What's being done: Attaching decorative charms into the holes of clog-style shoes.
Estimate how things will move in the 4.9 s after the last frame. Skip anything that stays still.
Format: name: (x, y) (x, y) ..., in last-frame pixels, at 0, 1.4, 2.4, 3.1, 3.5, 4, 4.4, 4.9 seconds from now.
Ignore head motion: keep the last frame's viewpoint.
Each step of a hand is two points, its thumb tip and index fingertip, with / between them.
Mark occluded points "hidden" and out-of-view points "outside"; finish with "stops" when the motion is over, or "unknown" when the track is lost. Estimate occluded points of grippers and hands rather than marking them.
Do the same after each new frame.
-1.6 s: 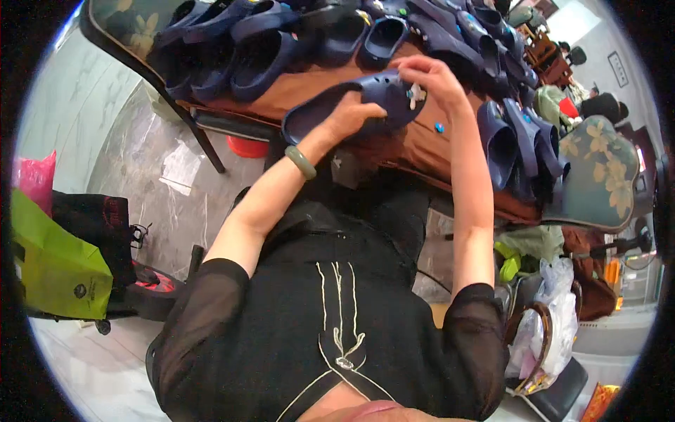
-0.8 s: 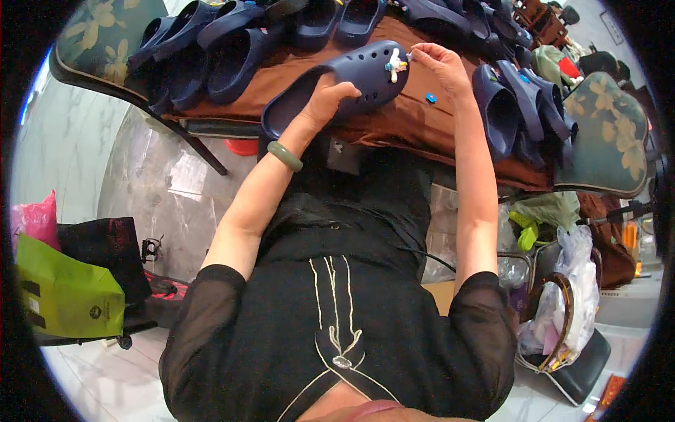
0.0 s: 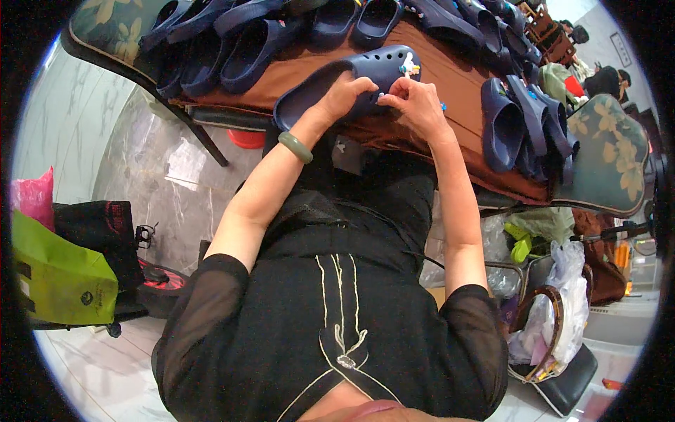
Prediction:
navy clog shoe: (346, 87) (347, 88) (352, 90) (346, 84) (350, 83) (377, 78) (379, 89) (383, 78)
white cartoon figure charm: (408, 66) (410, 79) (416, 78) (404, 62) (400, 60) (422, 52) (412, 50) (402, 34)
small lilac and white charm: (381, 98) (384, 103) (385, 107) (377, 92) (377, 85) (407, 71) (410, 74) (410, 53)
small blue charm: (443, 107) (392, 63) (381, 63) (372, 53) (373, 52) (402, 47) (392, 52) (386, 41)
left hand: (371, 82)/(376, 82) (377, 93)/(384, 77) (378, 99)/(384, 77) (368, 81)/(372, 76) (366, 67)/(367, 72) (354, 68)/(343, 54) (359, 89)/(344, 95) (367, 81)/(361, 90)
right hand: (381, 99)/(392, 93) (399, 60)/(397, 53) (385, 66)/(380, 51) (434, 88)/(436, 95) (433, 90)/(435, 97) (431, 89)/(433, 96) (430, 88)/(432, 95) (401, 103)/(408, 89)

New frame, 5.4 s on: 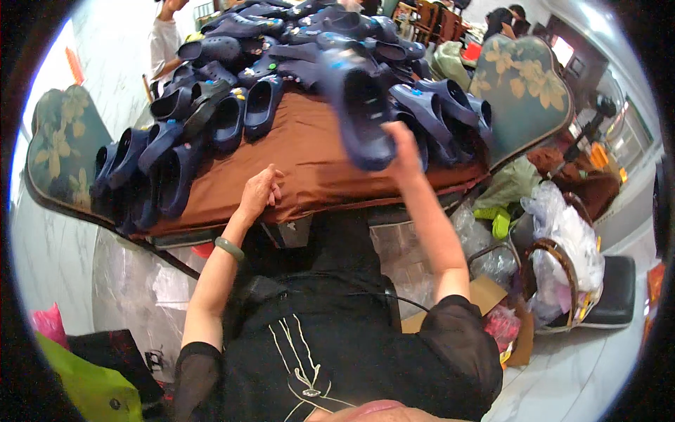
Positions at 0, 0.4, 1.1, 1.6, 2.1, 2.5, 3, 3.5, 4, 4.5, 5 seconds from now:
navy clog shoe: (356, 103) (473, 75) (484, 97) (486, 97) (472, 89) (480, 95) stops
navy clog shoe: (103, 167) (103, 167) (103, 167) (103, 167) (103, 167) (103, 167) (103, 167) (110, 160) (80, 141) (244, 151) (263, 171)
white cartoon figure charm: hidden hidden hidden hidden hidden hidden hidden hidden hidden (283, 127) (293, 137)
left hand: (268, 165)/(281, 177) (272, 171)/(283, 181) (279, 173)/(284, 182) (283, 174)/(285, 182) (285, 179)/(287, 182) (288, 179)/(289, 180) (247, 162)/(251, 162) (110, 187)/(103, 177) (86, 174)/(74, 172) (215, 189)/(205, 171) (248, 168)/(246, 166)
right hand: (387, 127)/(381, 127) (485, 80)/(482, 83) (501, 108)/(500, 109) (509, 108)/(505, 112) (479, 82)/(487, 79) (314, 157)/(318, 154) (310, 154)/(320, 156) (308, 155)/(317, 155) unknown

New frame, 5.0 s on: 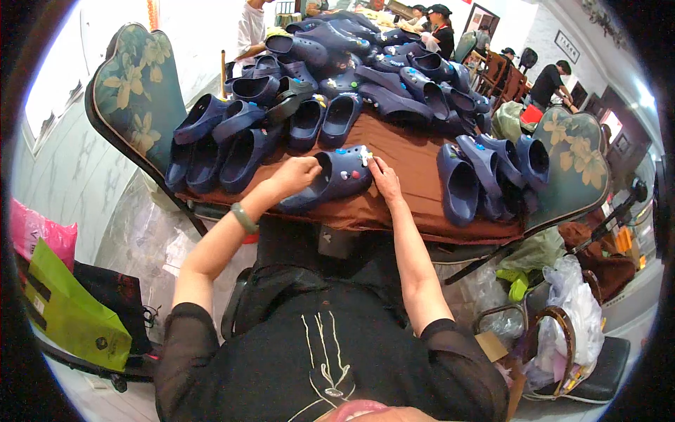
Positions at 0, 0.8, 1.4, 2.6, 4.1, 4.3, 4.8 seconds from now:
navy clog shoe: (329, 177) (327, 182) (330, 185) (331, 190) stops
white cartoon figure charm: (365, 155) (370, 169) (375, 175) (380, 180) stops
small blue charm: (341, 153) (348, 161) (351, 166) (356, 168) stops
small red charm: (355, 174) (355, 187) (355, 192) (361, 198) (363, 194) stops
small lilac and white charm: (344, 174) (342, 185) (341, 188) (348, 196) (351, 193) stops
left hand: (318, 170)/(316, 167) (347, 187)/(351, 176) (343, 189)/(345, 176) (354, 168)/(357, 178) stops
right hand: (371, 159)/(372, 157) (379, 158)/(372, 158) (387, 157)/(376, 157) (387, 157)/(369, 164) unknown

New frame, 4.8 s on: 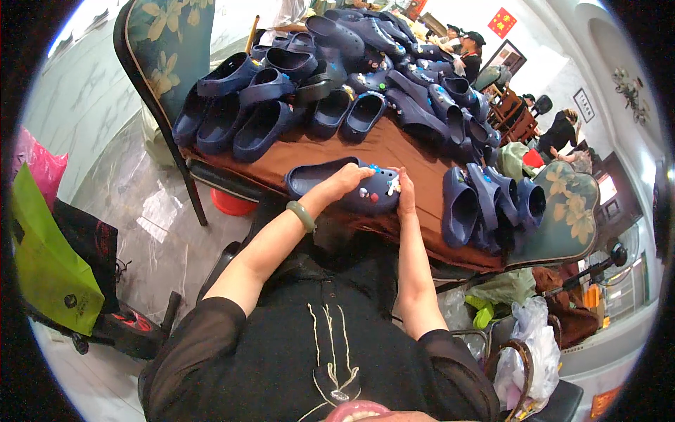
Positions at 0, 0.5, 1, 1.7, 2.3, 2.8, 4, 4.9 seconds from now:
white cartoon figure charm: (393, 185) (393, 185) (394, 187) (391, 186) (389, 181) (385, 173) (392, 162) (400, 171)
right hand: (403, 167)/(388, 169) (403, 166)/(388, 168) (404, 168)/(389, 169) (383, 190)/(389, 171) (387, 185)/(390, 177) (383, 173)/(389, 177) (392, 165)/(394, 166) (372, 171)/(363, 165)

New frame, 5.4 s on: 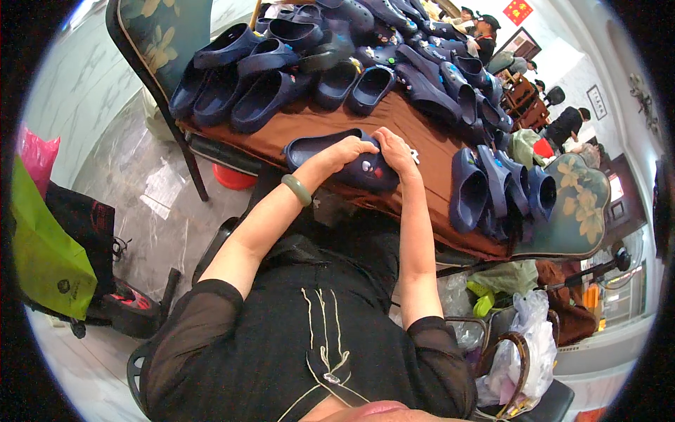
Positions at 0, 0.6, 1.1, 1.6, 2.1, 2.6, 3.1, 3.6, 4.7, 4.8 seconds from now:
navy clog shoe: (345, 159) (343, 158) (339, 147) (330, 159) (331, 170) (333, 170) (331, 167) (332, 165) stops
small red charm: (379, 172) (379, 172) (374, 154) (371, 167) (363, 181) hidden hidden hidden (366, 167) (366, 166)
small lilac and white charm: (367, 166) (367, 167) (364, 149) (359, 164) (349, 179) (349, 178) (348, 174) stops
left hand: (377, 149)/(379, 155) (378, 150)/(379, 156) (368, 133)/(364, 139) (364, 142)/(359, 149) (354, 156)/(358, 162) (352, 155)/(351, 166) (352, 152)/(354, 158) (353, 154)/(357, 159) (355, 152)/(359, 150) (355, 153)/(358, 151)
right hand: (378, 133)/(374, 137) (376, 127)/(377, 133) (425, 132)/(422, 132) (366, 176)/(371, 142) (355, 183)/(360, 155) (359, 174)/(363, 157) (358, 171)/(362, 160) (361, 175)/(365, 169) (354, 167)/(378, 147) (356, 164)/(381, 144)

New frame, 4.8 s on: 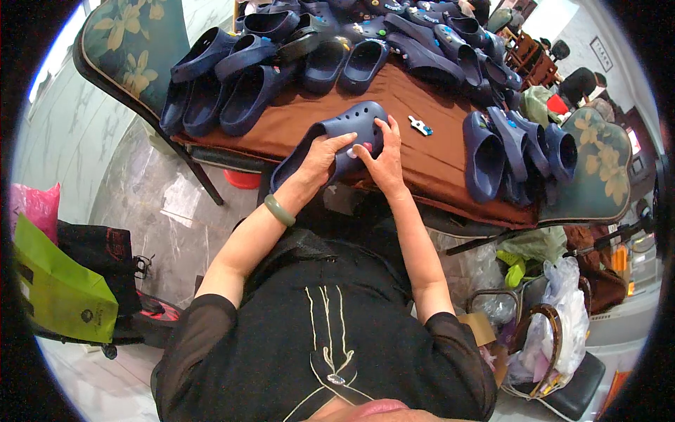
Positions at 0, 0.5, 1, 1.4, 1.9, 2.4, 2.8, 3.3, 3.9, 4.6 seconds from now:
small red charm: (367, 147) hidden hidden hidden hidden hidden hidden hidden hidden (406, 132)
right hand: (355, 146)/(379, 121) (365, 138)/(370, 120) (366, 133)/(369, 118) (364, 131)/(369, 117) (364, 133)/(373, 144) (370, 131)/(373, 143) (359, 132)/(374, 147) (368, 135)/(371, 149) (413, 124)/(418, 123) (348, 150)/(359, 142)

